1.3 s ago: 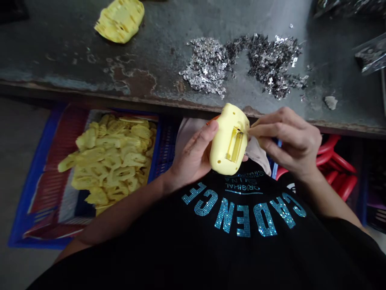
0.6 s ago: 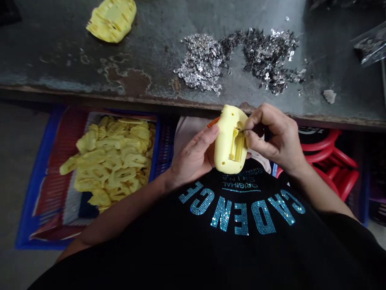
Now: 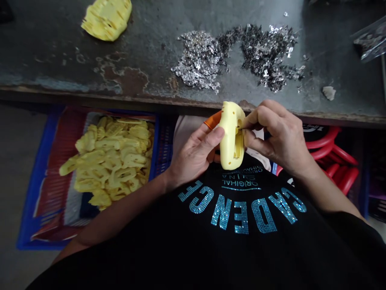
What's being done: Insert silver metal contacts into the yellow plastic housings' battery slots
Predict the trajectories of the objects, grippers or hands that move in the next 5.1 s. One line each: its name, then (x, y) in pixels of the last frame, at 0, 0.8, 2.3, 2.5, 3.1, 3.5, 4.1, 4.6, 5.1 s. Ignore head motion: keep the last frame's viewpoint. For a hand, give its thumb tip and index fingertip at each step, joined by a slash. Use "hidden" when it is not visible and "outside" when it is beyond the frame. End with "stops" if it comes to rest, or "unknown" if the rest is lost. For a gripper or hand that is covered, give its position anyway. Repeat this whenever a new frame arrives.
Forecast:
yellow plastic housing: (232, 135) (230, 137) (233, 138) (234, 137) (227, 126) (170, 110) (176, 112) (188, 120) (204, 131)
small silver metal contact: hidden hidden hidden hidden hidden (219, 93) (218, 107) (220, 112) (206, 114)
left hand: (220, 125)/(226, 111) (219, 125)/(226, 108) (225, 127)/(231, 112) (231, 138)/(234, 118) (221, 140)/(225, 123) (148, 108)/(176, 95) (157, 107)/(181, 98) (170, 112)/(191, 103) (188, 116)/(209, 102)
right hand: (244, 130)/(246, 133) (244, 133)/(246, 136) (239, 139)/(241, 117) (233, 140)/(237, 113) (232, 128)/(234, 100) (225, 94)/(220, 96) (220, 104)/(218, 106) (220, 110)/(222, 113) (200, 110)/(216, 120)

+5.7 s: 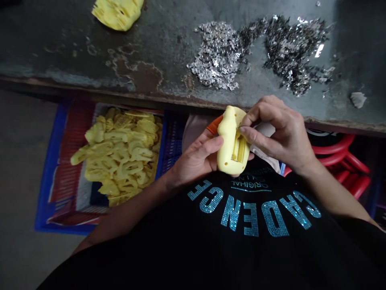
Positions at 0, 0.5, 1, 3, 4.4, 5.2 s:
yellow plastic housing: (118, 10) (118, 10) (118, 10) (198, 157) (255, 127) (250, 140)
small silver metal contact: hidden hidden hidden hidden (310, 97) (267, 115)
left hand: (226, 135)/(233, 110) (220, 128)/(240, 119) (241, 163)/(230, 127) unknown
right hand: (238, 129)/(241, 132) (247, 128)/(243, 126) (233, 145)/(231, 112) (205, 129)/(204, 135) (313, 100)/(311, 99) (271, 124)/(269, 122)

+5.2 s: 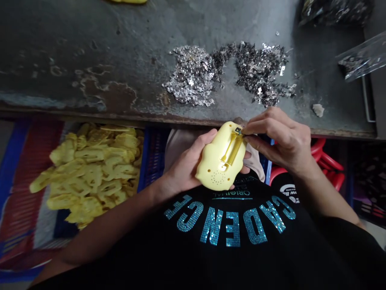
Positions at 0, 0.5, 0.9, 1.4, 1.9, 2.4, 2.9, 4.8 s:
yellow plastic housing: (221, 157) (222, 156) (221, 154) (219, 157) (221, 159) (226, 161) (227, 162) (233, 164)
small silver metal contact: (239, 130) (239, 134) (235, 134) (234, 139) (238, 141) (246, 144) (246, 146) hidden
left hand: (217, 126)/(243, 143) (217, 128)/(245, 139) (213, 127)/(241, 132) (207, 133)/(235, 135) (212, 136)/(238, 136) (218, 138)/(238, 132) (218, 137)/(236, 135) (240, 171)/(237, 135)
right hand: (244, 139)/(240, 137) (245, 140)/(240, 136) (243, 143)/(236, 135) (245, 145)/(236, 140) (247, 148)/(239, 144) (250, 151)/(247, 148) (251, 146)/(250, 149) (244, 147)/(240, 139)

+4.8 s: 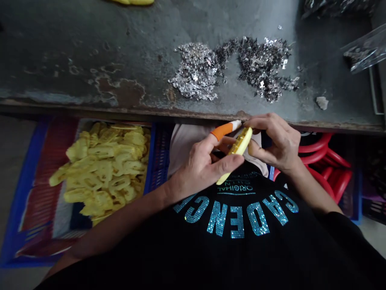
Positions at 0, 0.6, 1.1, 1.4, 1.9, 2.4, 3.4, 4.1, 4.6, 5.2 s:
yellow plastic housing: (235, 154) (242, 146) (233, 143) (196, 158) (165, 114) (188, 120) (216, 144) (220, 145) stops
small silver metal contact: hidden hidden hidden hidden (215, 99) (231, 112) (223, 129) (222, 134) (222, 134) hidden
left hand: (242, 160)/(239, 127) (244, 169)/(249, 137) (219, 170)/(235, 136) unknown
right hand: (246, 138)/(242, 129) (254, 139)/(257, 124) (250, 133)/(252, 118) (203, 141)/(205, 140) (219, 98)/(216, 102) (233, 110)/(232, 113) (224, 131)/(227, 133) (223, 136)/(223, 134) (229, 145)/(220, 141) (224, 141)/(220, 118)

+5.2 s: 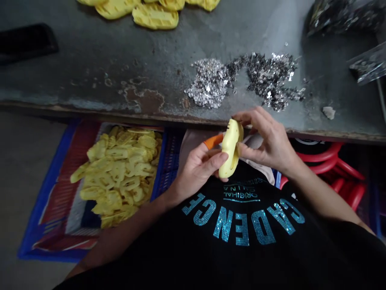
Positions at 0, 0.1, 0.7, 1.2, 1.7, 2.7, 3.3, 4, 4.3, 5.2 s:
yellow plastic housing: (230, 148) (229, 150) (211, 129) (205, 126) (224, 139) (231, 147) (231, 144) (234, 149) (228, 151) hidden
small silver metal contact: hidden hidden hidden (233, 91) (237, 130) (237, 138) (239, 132) hidden hidden hidden
left hand: (229, 154)/(232, 137) (228, 154)/(231, 144) (199, 131)/(208, 120) (188, 121)/(211, 118) (210, 130)/(231, 132) (219, 133)/(242, 140) (218, 131)/(242, 136) (231, 154)/(232, 132) (229, 168)/(228, 140) unknown
right hand: (233, 146)/(230, 125) (234, 144)/(231, 123) (243, 95)/(238, 91) (234, 95)/(236, 96) (237, 134)/(237, 134) (239, 140)/(237, 146) (249, 134)/(242, 136) (243, 148)/(239, 121) (232, 146)/(230, 119) (173, 31)/(169, 34)

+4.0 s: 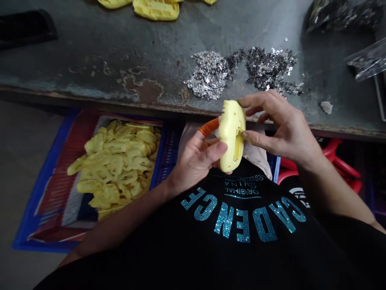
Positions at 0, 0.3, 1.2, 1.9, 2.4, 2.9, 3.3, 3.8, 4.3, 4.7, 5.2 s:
yellow plastic housing: (156, 9) (156, 9) (151, 6) (200, 98) (239, 156) (228, 141) (235, 126) (236, 124) (225, 121) (242, 129) (241, 133)
small silver metal contact: hidden hidden hidden hidden hidden (293, 93) (283, 111) (280, 112) (295, 113) (287, 113) (258, 115)
left hand: (228, 139)/(229, 120) (226, 154)/(226, 127) unknown
right hand: (240, 135)/(237, 108) (229, 134)/(228, 105) (173, 21)/(169, 24) (219, 115)/(221, 122) (252, 162)/(247, 155) (297, 95)/(293, 95) (288, 111)/(288, 115) (285, 112)/(281, 111) (302, 115)/(294, 115) (290, 116)/(288, 117) (263, 119)/(260, 119)

